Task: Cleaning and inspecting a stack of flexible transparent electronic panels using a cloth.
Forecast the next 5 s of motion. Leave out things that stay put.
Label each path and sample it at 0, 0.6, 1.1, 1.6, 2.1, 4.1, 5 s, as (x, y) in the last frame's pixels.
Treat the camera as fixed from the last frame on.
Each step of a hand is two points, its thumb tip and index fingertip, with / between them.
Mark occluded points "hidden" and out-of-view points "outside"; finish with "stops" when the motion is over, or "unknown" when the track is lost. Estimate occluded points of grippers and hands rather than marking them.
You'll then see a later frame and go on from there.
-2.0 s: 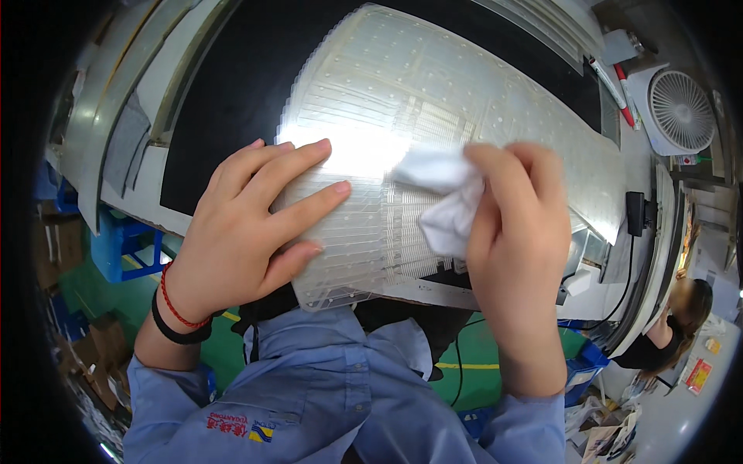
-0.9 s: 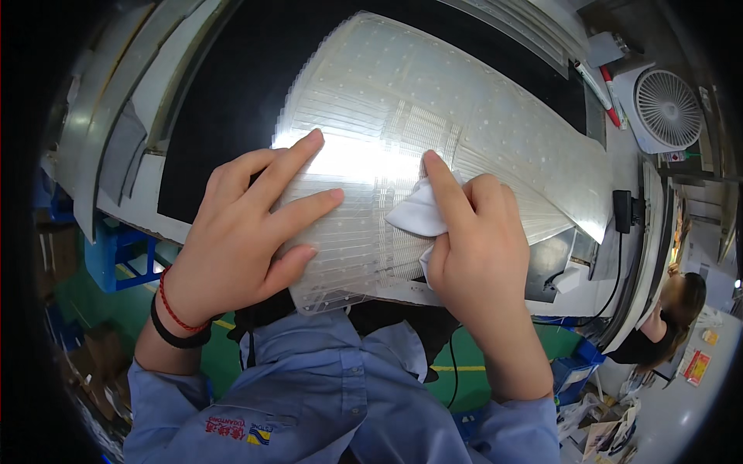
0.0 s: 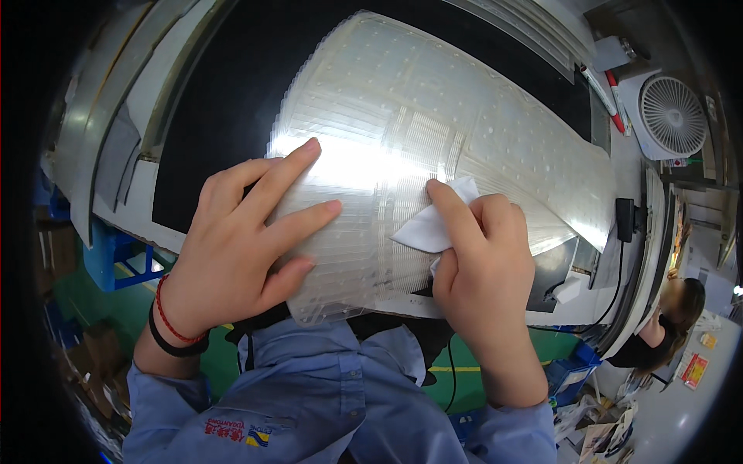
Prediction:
white cleaning cloth: (434, 224) (438, 221) (428, 217) (434, 213) (437, 220) (420, 267) (415, 267)
right hand: (465, 245)/(436, 188) (453, 244)/(436, 163) (448, 234)/(426, 182) (458, 242)/(447, 183) (458, 249)/(452, 197) (454, 267)/(435, 217) (445, 265)/(420, 206)

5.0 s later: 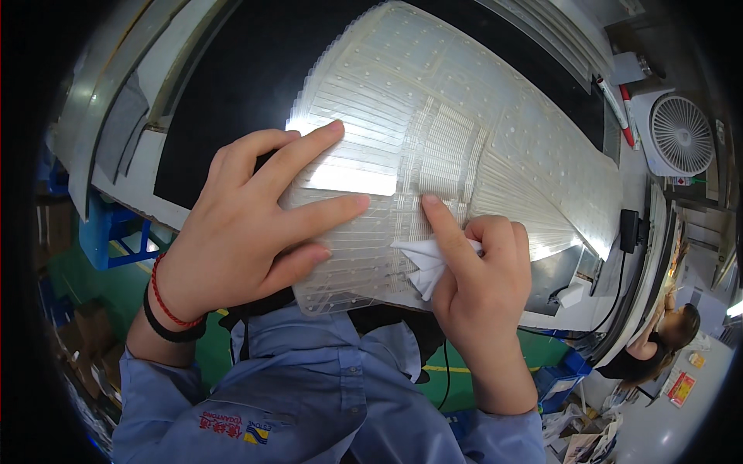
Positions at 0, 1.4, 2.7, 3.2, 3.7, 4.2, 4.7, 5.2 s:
white cleaning cloth: (427, 261) (327, 331) (392, 278) (495, 181) (388, 333) (491, 119) (468, 170) (432, 132)
thick stack of transparent panels: (462, 157) (472, 173) (459, 176) (457, 173) (466, 165) (452, 155) (470, 132) (465, 128)
left hand: (308, 248)/(345, 206) (299, 235)/(341, 195) (295, 233)/(338, 191) (290, 238)/(329, 191) (293, 246)/(332, 199) (293, 260)/(324, 216) (311, 187)/(346, 86) (316, 183)/(352, 89)
right hand: (456, 261)/(438, 199) (373, 360)/(358, 333) (425, 280)/(406, 246) (481, 258)/(481, 226) (419, 362)/(402, 332) (417, 301)/(402, 256) (503, 212)/(502, 160) (469, 196)/(467, 145)

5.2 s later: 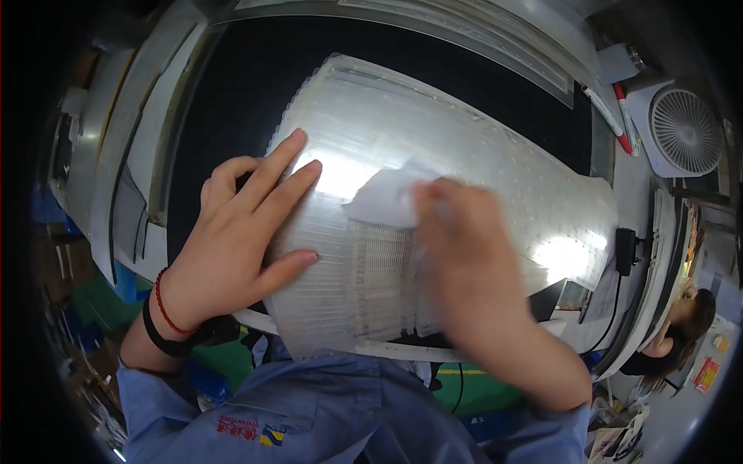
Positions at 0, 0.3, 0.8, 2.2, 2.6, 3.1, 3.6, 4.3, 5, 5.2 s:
white cleaning cloth: (389, 197) (410, 173) (626, 206) (631, 211) stops
thick stack of transparent panels: (424, 186) (421, 195) (436, 234) (281, 282) (292, 354) (167, 453) (211, 369) (182, 338) (131, 374) (135, 379)
left hand: (292, 258)/(306, 170) (293, 256)/(307, 167) (302, 285)/(303, 200) (344, 341)/(356, 308) (327, 413)/(328, 375) (168, 451)/(154, 424) (188, 380)/(180, 364) (180, 353)/(180, 334) (128, 409)/(119, 377) (124, 414)/(116, 384)
right hand: (427, 259)/(422, 209) (410, 278)/(395, 235) (609, 234)/(633, 181) (358, 327)/(417, 272) (353, 373)/(370, 323) outside (177, 365)/(171, 352) (178, 334)/(173, 316) (217, 312)/(231, 256) (230, 387)/(201, 354)

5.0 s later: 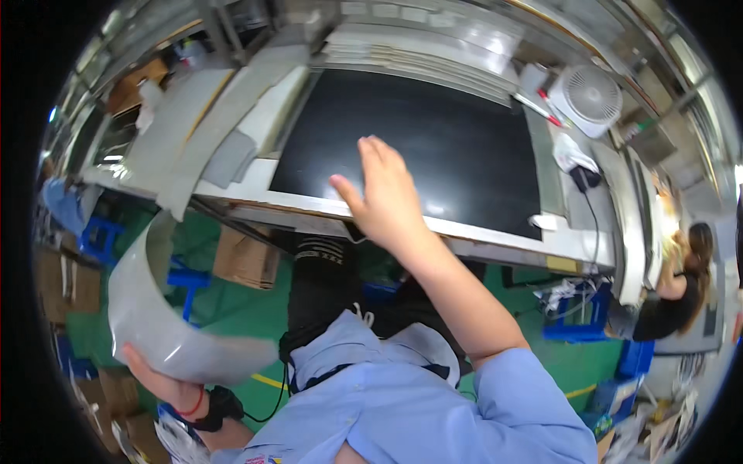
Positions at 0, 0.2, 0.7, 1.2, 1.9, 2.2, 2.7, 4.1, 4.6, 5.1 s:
thick stack of transparent panels: (157, 319) (160, 325) (184, 256) (370, 216) (359, 218) (362, 217) (364, 217) stops
left hand: (134, 351)/(139, 321) (127, 353)/(131, 325) (129, 313)/(137, 271) (377, 268)/(386, 252) (361, 299)/(368, 278) (366, 299)/(370, 284) (369, 303)/(370, 288) (371, 293)/(368, 257) stops
right hand: (316, 195)/(340, 155) (278, 327)/(259, 286) (328, 225)/(309, 211) (432, 242)/(431, 226) (428, 277)/(435, 270) (439, 279)/(444, 280) (436, 284)/(451, 282) (441, 266)/(449, 260) (438, 264)/(449, 264) (440, 267)/(454, 267)

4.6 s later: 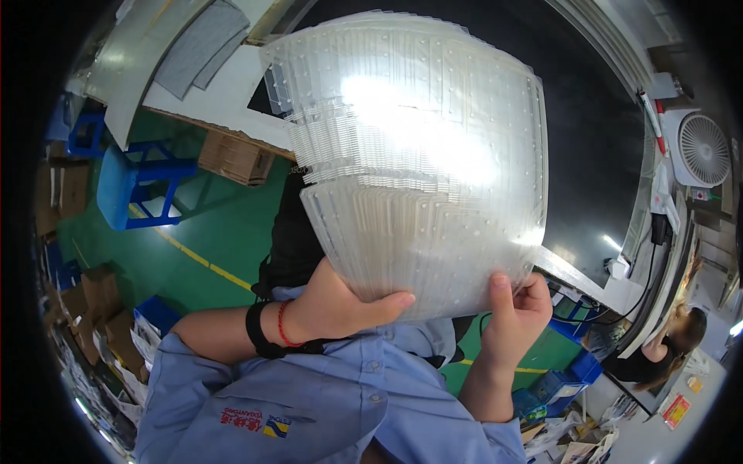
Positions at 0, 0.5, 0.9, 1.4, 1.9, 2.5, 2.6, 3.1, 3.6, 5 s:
thick stack of transparent panels: (418, 162) (421, 165) (417, 167) (403, 167) (389, 158) (405, 158) (407, 159) (408, 160) (403, 177) (660, 278)
thin set of transparent circuit panels: hidden hidden (550, 188) (579, 144) (557, 112) stops
left hand: (404, 300)/(405, 239) (404, 304)/(408, 245) (405, 301)/(409, 246) (406, 306)/(413, 253) (381, 329)/(401, 286) (386, 308)/(400, 272) (385, 308)/(399, 273) (391, 313)/(399, 271) (405, 342)/(432, 298) (438, 314)/(463, 303)
right hand: (495, 277)/(507, 279) (495, 279)/(509, 282) (511, 283)/(522, 291) (611, 176)/(629, 212) (592, 182)/(604, 167) (478, 282)/(489, 278) (479, 285)/(489, 280) (484, 284)/(492, 278) (439, 311)/(463, 258) (664, 292)/(663, 292)

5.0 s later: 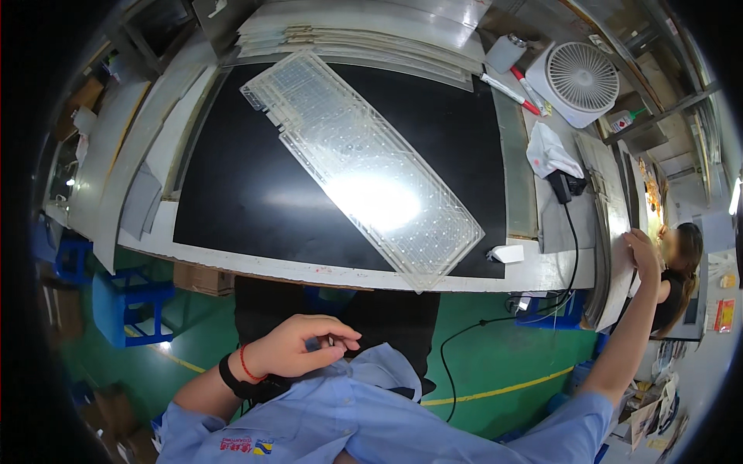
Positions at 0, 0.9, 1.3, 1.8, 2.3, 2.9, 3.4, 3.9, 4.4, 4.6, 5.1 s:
thick stack of transparent panels: (611, 226) (596, 214) stops
thin set of transparent circuit panels: (362, 168) (353, 189) (357, 212) (363, 225) (335, 189) (288, 197) (289, 196) (299, 196) stops
left hand: (337, 353)/(356, 339) (305, 347)/(322, 335) (250, 325)/(265, 314) (180, 233)/(193, 211) (220, 263)/(226, 230) (230, 286)/(233, 266) stops
right hand: (624, 235)/(626, 235) (453, 304)/(435, 325) (494, 335)/(473, 337) (518, 338)/(520, 333) (509, 174)/(509, 166) (334, 260)/(354, 204) (322, 273)/(337, 216) (319, 270)/(330, 214) (324, 278)/(333, 230) (327, 280)/(335, 233) (321, 280)/(328, 224)

